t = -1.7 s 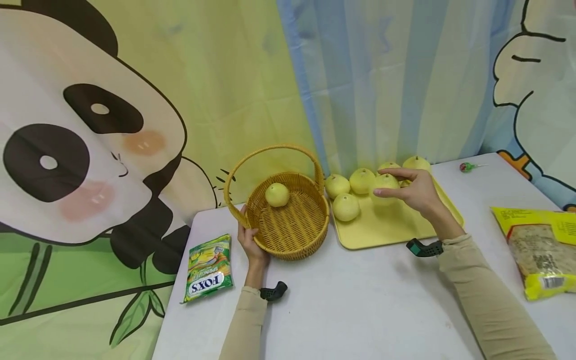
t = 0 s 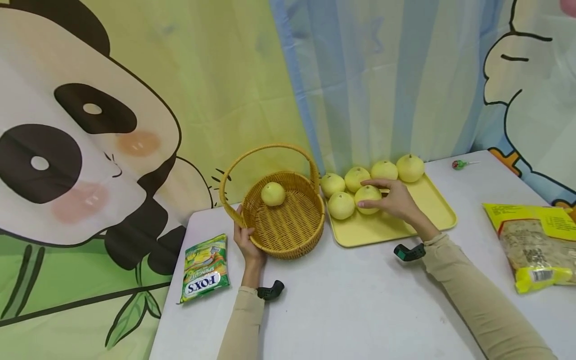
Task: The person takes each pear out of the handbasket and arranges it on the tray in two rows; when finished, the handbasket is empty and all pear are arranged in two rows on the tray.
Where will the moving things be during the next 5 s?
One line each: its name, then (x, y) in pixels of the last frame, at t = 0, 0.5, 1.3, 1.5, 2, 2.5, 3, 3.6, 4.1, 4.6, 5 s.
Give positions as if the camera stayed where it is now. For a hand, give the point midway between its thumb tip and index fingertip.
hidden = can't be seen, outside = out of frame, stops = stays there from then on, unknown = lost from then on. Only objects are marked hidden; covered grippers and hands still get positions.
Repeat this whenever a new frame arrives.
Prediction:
yellow-green pear: (273, 194) (273, 194) (273, 194) (273, 194) (271, 193) (273, 197) (277, 212) (297, 205) (331, 188) (377, 182) (398, 187)
right hand: (361, 194) (349, 183) (272, 190) (269, 192) (265, 194) (267, 200) (269, 213) (287, 205) (322, 188) (366, 179) (388, 185)

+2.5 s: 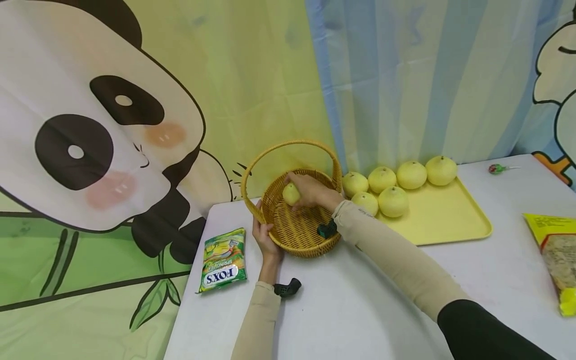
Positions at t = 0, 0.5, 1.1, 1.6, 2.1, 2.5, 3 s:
yellow-green pear: (292, 194) (296, 209) (317, 204) (354, 189) (404, 184) (426, 190) (428, 199)
right hand: (286, 197) (288, 210) (308, 204) (345, 189) (392, 181) (416, 188) (420, 196)

